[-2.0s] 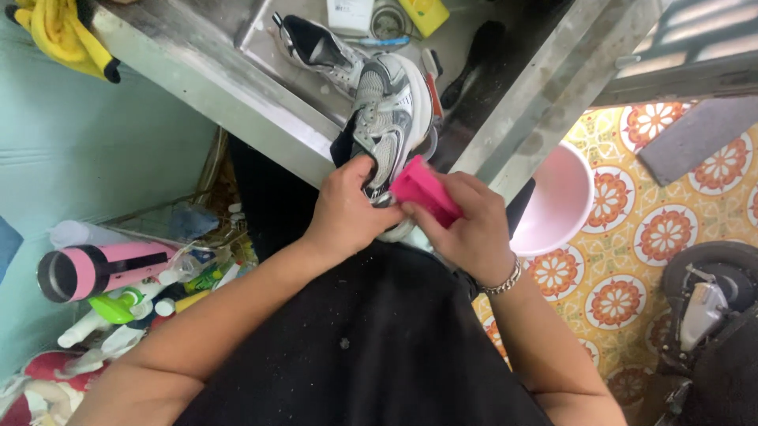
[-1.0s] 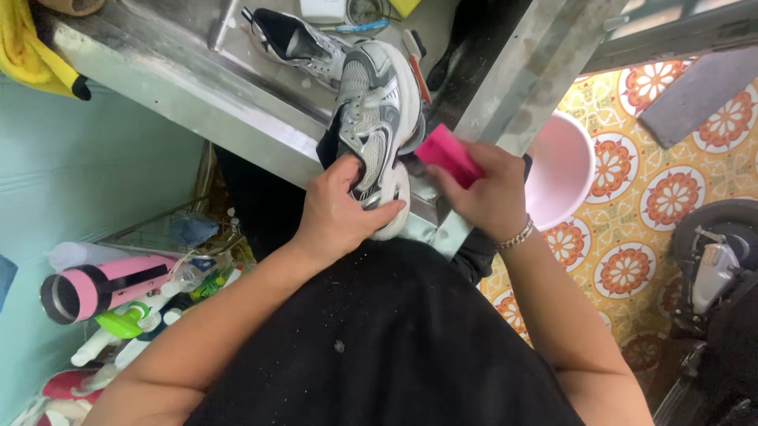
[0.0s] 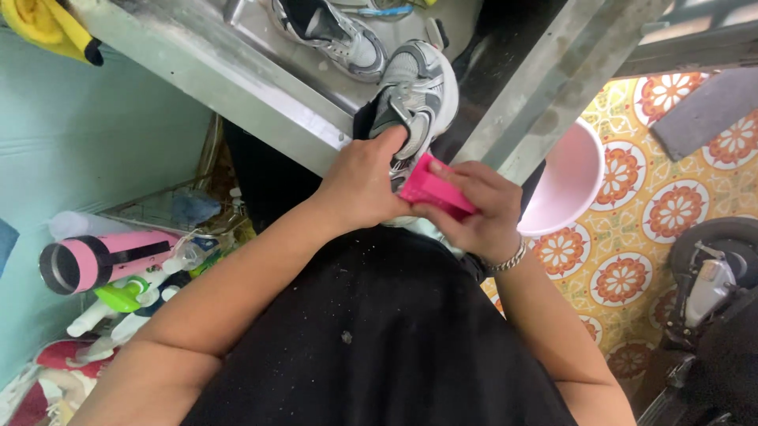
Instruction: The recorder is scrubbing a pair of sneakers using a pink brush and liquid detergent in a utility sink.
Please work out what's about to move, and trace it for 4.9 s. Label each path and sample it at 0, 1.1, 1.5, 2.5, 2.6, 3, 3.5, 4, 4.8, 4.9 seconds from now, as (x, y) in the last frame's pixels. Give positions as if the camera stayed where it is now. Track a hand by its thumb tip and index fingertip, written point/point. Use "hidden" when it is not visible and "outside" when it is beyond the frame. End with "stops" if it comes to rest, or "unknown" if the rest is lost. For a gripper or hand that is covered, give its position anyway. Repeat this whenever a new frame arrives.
white and grey sneaker: (410, 116) (406, 112) (350, 116) (328, 110) (336, 110) (386, 123) (386, 109) (390, 116) (393, 136) (394, 132)
pink scrub brush: (436, 188) (434, 195) (429, 114) (407, 120) (418, 118) (461, 166) (460, 189) (478, 178) (447, 66) (337, 4)
left hand: (428, 211)/(399, 150) (425, 222)/(399, 147) (375, 206)/(337, 137) (354, 203)/(307, 136) (357, 201)/(324, 143) (396, 198)/(391, 144) (429, 191)/(426, 147) (424, 192)/(426, 152) (397, 216)/(415, 185) (396, 200)/(408, 182)
right hand: (424, 199)/(443, 167) (424, 200)/(434, 168) (427, 134)/(439, 96) (395, 129)/(410, 118) (409, 123)/(418, 109) (450, 180)/(462, 138) (442, 201)/(460, 174) (447, 194)/(467, 179) (421, 90)/(432, 42) (322, 51)/outside

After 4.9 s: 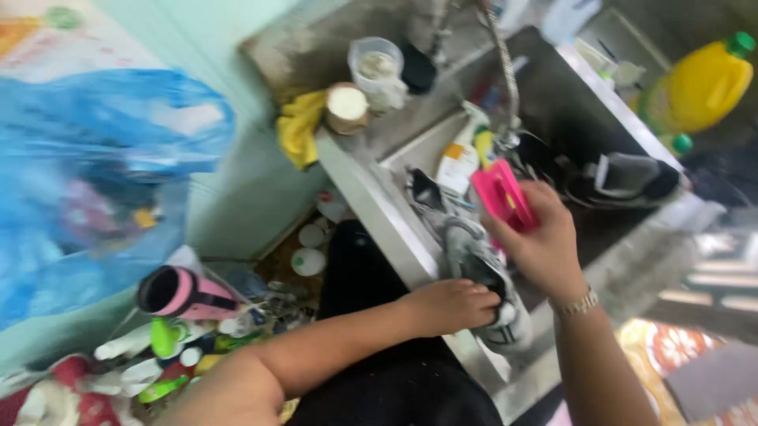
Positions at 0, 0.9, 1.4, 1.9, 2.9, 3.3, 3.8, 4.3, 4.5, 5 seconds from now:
white and grey sneaker: (480, 275) (474, 292) (519, 304) (473, 286) (469, 285) (473, 284) (474, 286) (472, 286) (469, 284) (466, 283)
pink scrub brush: (505, 199) (427, 104) (613, 382) (549, 347) (538, 354) (554, 351) (554, 345) (552, 337) (529, 343) (530, 339)
left hand: (462, 324)/(478, 314) (459, 311)/(471, 307) (534, 331)/(529, 319) (538, 311)/(518, 298) (539, 306)/(517, 293) (539, 305)/(516, 292) (537, 308)/(517, 298) stops
right hand: (486, 216)/(501, 194) (420, 104)/(427, 98) (598, 370)/(617, 367) (536, 348)/(561, 340) (529, 348)/(552, 347) (531, 350)/(552, 352) (528, 344)/(549, 351) (528, 338)/(549, 336) (523, 340)/(543, 334) (519, 338)/(543, 332)

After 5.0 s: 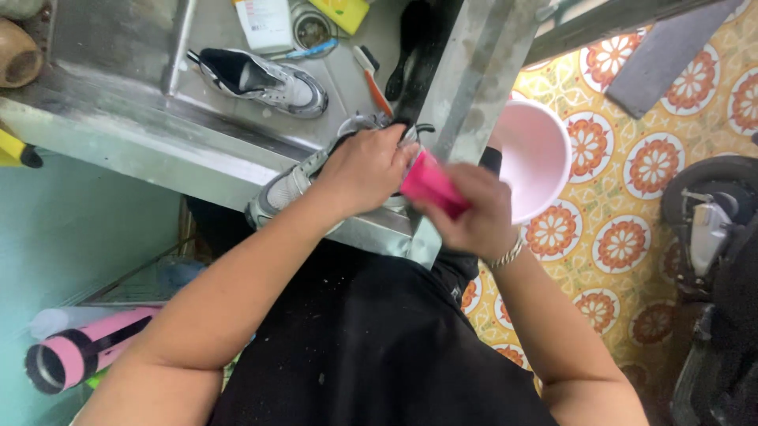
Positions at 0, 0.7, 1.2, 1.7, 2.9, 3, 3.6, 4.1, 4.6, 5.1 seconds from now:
white and grey sneaker: (332, 174) (333, 180) (335, 183) (327, 183) (328, 179) (329, 180) (325, 174) (315, 169) (289, 200) (371, 180)
pink scrub brush: (432, 183) (449, 194) (446, 180) (446, 157) (434, 188) (424, 210) (500, 109) hidden (370, 168) (499, 213)
left hand: (417, 143)/(402, 147) (418, 166)/(406, 160) (420, 170)/(408, 162) (419, 169)/(408, 160) (416, 162)/(403, 156) (415, 160)/(402, 154) (410, 154)/(398, 148) (393, 161)/(381, 153) (404, 191)/(384, 163) (461, 211)/(441, 184)
right hand: (421, 190)/(442, 165) (435, 184)/(448, 179) (434, 171)/(449, 165) (433, 164)/(450, 160) (421, 189)/(439, 178) (417, 197)/(436, 184) (471, 107)/(505, 106) unknown

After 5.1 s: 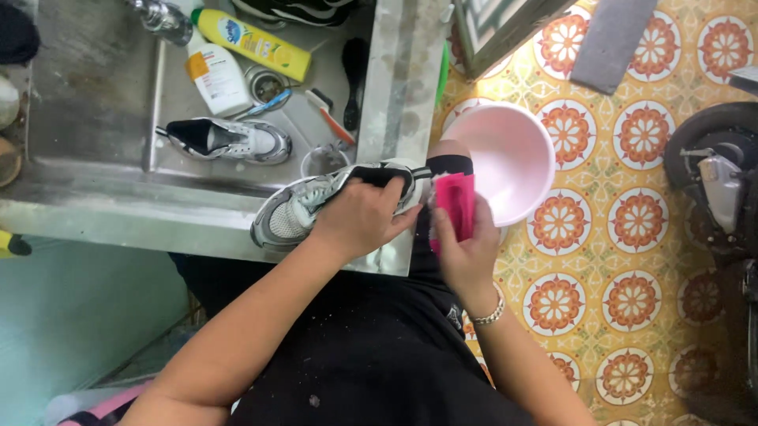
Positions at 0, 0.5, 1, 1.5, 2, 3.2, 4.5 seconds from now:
white and grey sneaker: (332, 201) (333, 197) (333, 196) (334, 195) (329, 194) (318, 186) (312, 184)
pink scrub brush: (452, 208) (438, 194) (436, 186) (442, 189) (429, 197) (413, 136) (400, 158)
left hand: (418, 213)/(396, 193) (406, 202)/(387, 174) (404, 201)/(388, 178) (408, 198)/(394, 182) (398, 195)/(383, 169) (386, 191)/(371, 158) (369, 179)/(361, 149)
right hand: (439, 208)/(450, 192) (425, 199)/(442, 180) (422, 194)/(435, 172) (426, 193)/(434, 173) (415, 201)/(426, 178) (400, 153)/(423, 135) (385, 161)/(399, 152)

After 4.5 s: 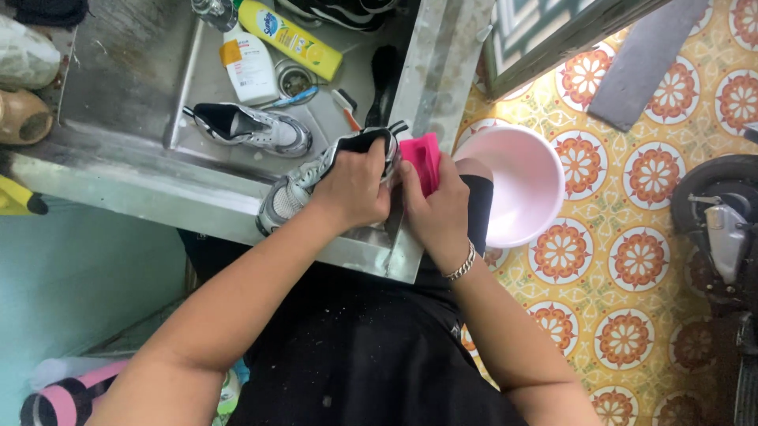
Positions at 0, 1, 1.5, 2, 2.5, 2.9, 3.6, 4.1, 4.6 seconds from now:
white and grey sneaker: (328, 178) (352, 178) (343, 195) (341, 187) (347, 189) (344, 183) (345, 181) (347, 178) (352, 171)
pink scrub brush: (419, 163) (442, 181) (412, 163) (367, 202) (424, 162) (391, 190) (403, 183) (359, 217) (349, 237)
left hand: (385, 180)/(381, 149) (384, 143)/(371, 138) (383, 137)/(380, 135) (381, 132)/(386, 135) (386, 134)/(377, 133) (396, 130)/(388, 125) (393, 125)/(384, 135) (391, 120)/(387, 128) (390, 111)/(381, 122)
right hand: (405, 164)/(419, 157) (420, 193)/(444, 166) (395, 175)/(425, 173) (353, 217)/(368, 188) (410, 172)/(427, 162) (383, 203)/(402, 196) (389, 191)/(409, 174) (346, 227)/(364, 217) (339, 248)/(350, 230)

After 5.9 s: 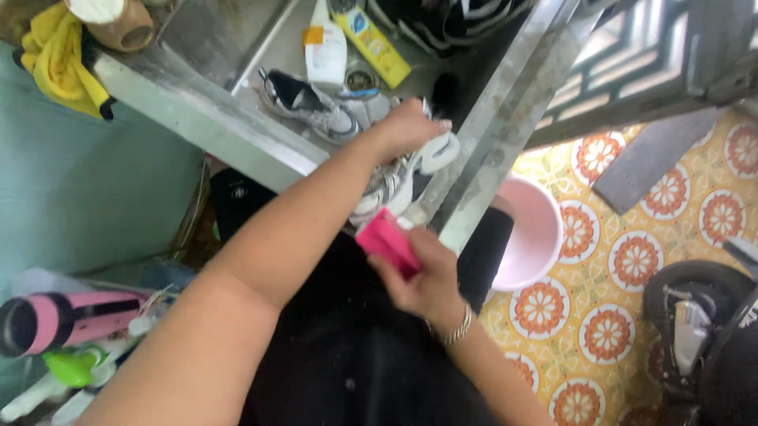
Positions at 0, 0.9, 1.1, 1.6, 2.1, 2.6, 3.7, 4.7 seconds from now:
white and grey sneaker: (400, 175) (396, 186) (393, 187) (395, 190) (394, 197) (393, 191) (386, 179) (386, 178)
pink scrub brush: (388, 244) (438, 185) (455, 175) (440, 188) (477, 171) (463, 180) (456, 219) (450, 207)
left hand: (449, 127)/(441, 133) (449, 105)/(440, 147) (446, 99)/(436, 126) (456, 106)/(436, 157) (462, 121)/(436, 157) (470, 136)/(450, 138) (386, 240)/(373, 212) (391, 247)/(379, 222)
right hand: (377, 256)/(397, 248) (423, 206)/(439, 170) (443, 187)/(456, 153) (427, 200)/(442, 181) (459, 176)/(468, 172) (447, 188)/(458, 173) (437, 233)/(454, 201) (437, 219)/(447, 203)

